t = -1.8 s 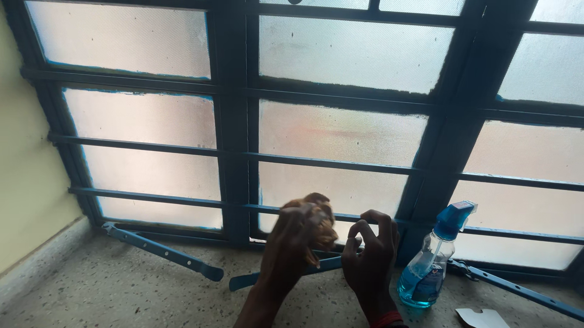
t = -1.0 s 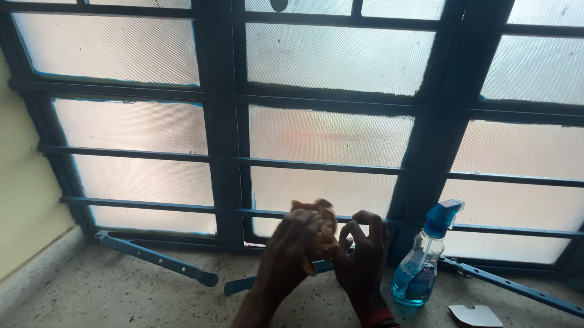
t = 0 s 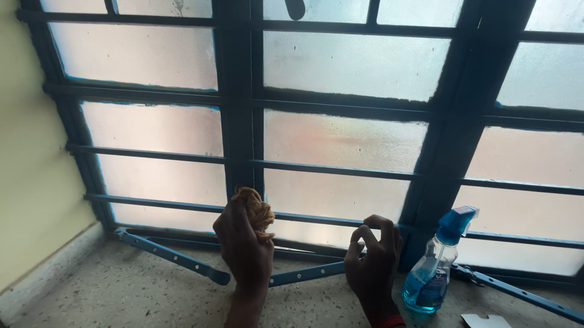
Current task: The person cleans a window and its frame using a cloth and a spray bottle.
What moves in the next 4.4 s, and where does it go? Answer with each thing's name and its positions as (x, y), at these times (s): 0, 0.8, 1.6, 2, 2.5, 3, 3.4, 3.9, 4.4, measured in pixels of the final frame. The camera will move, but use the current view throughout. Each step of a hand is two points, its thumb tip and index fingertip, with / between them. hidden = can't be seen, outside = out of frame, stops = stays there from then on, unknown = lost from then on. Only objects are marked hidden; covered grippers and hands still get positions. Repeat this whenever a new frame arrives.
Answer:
crumpled orange-brown cloth: (255, 215) (299, 208) (304, 212) (303, 214) (272, 211) (291, 213) (275, 211) (272, 209) (323, 220)
left hand: (264, 229)/(237, 196) (304, 210)/(293, 198) (301, 225)/(299, 205) (309, 219)/(299, 208) (273, 208)/(267, 202) (289, 209)/(285, 204) (273, 207)/(270, 201) (270, 210)/(265, 198) (326, 236)/(320, 225)
right hand: (360, 242)/(356, 240) (360, 236)/(358, 236) (359, 239)/(357, 218) stops

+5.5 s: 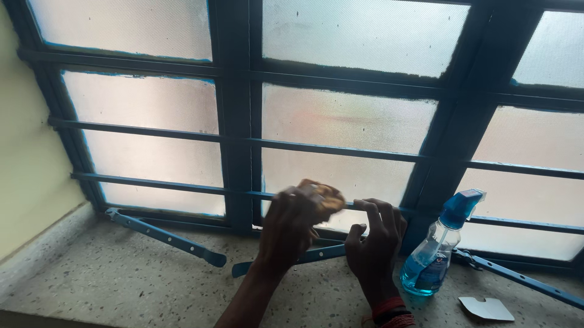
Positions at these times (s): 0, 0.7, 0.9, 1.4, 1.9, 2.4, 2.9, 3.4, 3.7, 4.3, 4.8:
crumpled orange-brown cloth: (322, 200) (310, 196) (323, 191) (358, 205) (364, 207) (333, 208) (353, 211) (359, 210) (333, 208) (369, 205) (322, 206)
left hand: (316, 214)/(314, 205) (327, 221)/(302, 171) (331, 243)/(321, 185) (294, 208)/(295, 196) (290, 206)/(297, 194) (292, 209)/(295, 196) (292, 209)/(296, 198) (275, 203)/(287, 191) (278, 206)/(290, 194) (280, 208)/(290, 196) (288, 207)/(292, 196)
right hand: (362, 225)/(360, 204) (299, 234)/(302, 203) (306, 222)/(314, 203) (356, 217)/(348, 197) (371, 215)/(372, 199) (333, 219)/(326, 198) (342, 222)/(341, 194) (354, 219)/(355, 198) (335, 219)/(323, 198) (365, 219)/(383, 190) (329, 219)/(324, 193)

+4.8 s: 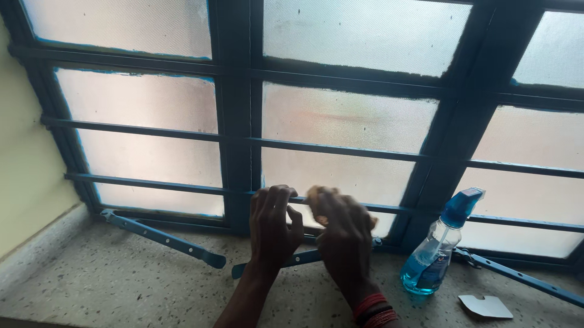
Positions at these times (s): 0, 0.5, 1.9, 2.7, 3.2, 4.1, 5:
crumpled orange-brown cloth: (324, 205) (313, 206) (339, 206) (343, 205) (338, 206) (332, 199) (344, 201)
left hand: (290, 206)/(293, 195) (297, 209)/(293, 195) (314, 234)/(321, 242) (323, 270)/(334, 287) (312, 230)/(321, 245) (264, 200)/(267, 191) (263, 202)/(266, 191)
right hand: (331, 217)/(326, 192) (324, 220)/(317, 204) (339, 213)/(344, 199) (350, 216)/(344, 200) (347, 214)/(342, 200) (333, 196)/(332, 188) (355, 205)/(340, 190)

